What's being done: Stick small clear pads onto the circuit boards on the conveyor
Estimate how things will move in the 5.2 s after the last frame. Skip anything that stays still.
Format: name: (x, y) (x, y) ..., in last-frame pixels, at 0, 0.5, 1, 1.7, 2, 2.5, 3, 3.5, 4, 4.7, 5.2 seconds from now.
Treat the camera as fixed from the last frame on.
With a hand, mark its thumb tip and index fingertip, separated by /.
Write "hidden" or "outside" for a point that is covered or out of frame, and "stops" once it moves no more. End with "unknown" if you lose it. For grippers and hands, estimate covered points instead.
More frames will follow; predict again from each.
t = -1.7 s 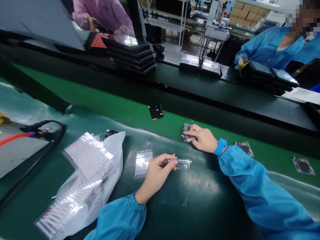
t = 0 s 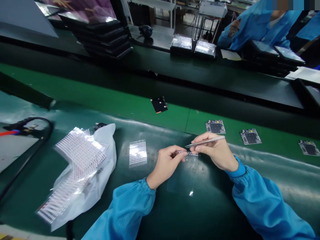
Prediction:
metal tweezers: (205, 141) (202, 143) (203, 142) (178, 103) (190, 99) (192, 97) (206, 109) (202, 107) (206, 108) (211, 109) (217, 112)
small black circuit board: (159, 105) (159, 105) (159, 105) (170, 107) (178, 110) (187, 116) (193, 116) stops
right hand: (195, 149)/(196, 144) (191, 149)/(192, 148) (191, 147)/(193, 147) (168, 118)/(172, 109) (180, 116)/(183, 106) (183, 117)/(183, 100) (201, 106)/(195, 111) (192, 109)/(196, 109) (197, 108)/(202, 109) (201, 111)/(206, 111) (209, 113)/(210, 114)

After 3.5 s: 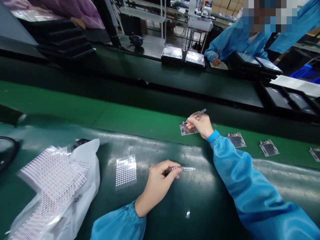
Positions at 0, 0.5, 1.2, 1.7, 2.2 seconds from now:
metal tweezers: (195, 116) (200, 117) (204, 118) (211, 121) hidden
right hand: (186, 118)/(190, 119) (191, 118)/(196, 118) (195, 120)/(200, 119) (203, 122)/(204, 123) (205, 133)/(199, 127)

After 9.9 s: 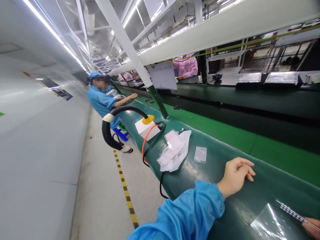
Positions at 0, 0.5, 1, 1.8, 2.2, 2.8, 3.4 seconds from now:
metal tweezers: hidden hidden (304, 212) (299, 201) (306, 206) (303, 215) (292, 212)
clear backing sheet with a strip of pads: hidden hidden (283, 212) (286, 195) (284, 202) (281, 212) (280, 212)
left hand: (250, 169)/(253, 168) (259, 177)/(254, 175) (260, 175)/(255, 175) unknown

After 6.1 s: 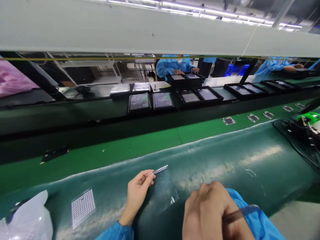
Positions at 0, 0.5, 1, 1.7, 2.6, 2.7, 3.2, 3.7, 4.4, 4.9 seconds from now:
metal tweezers: (240, 213) (202, 157) (188, 138) (169, 139) (167, 139) (168, 139) (166, 139) stops
clear backing sheet with a strip of pads: (160, 175) (163, 175) (164, 171) (165, 162) (167, 162) stops
left hand: (154, 174)/(154, 172) (156, 176)/(156, 174) (157, 170)/(158, 169) (161, 160)/(162, 159) stops
right hand: outside outside (185, 131)/(178, 138) (161, 137)/(163, 140) (159, 141)/(160, 141) stops

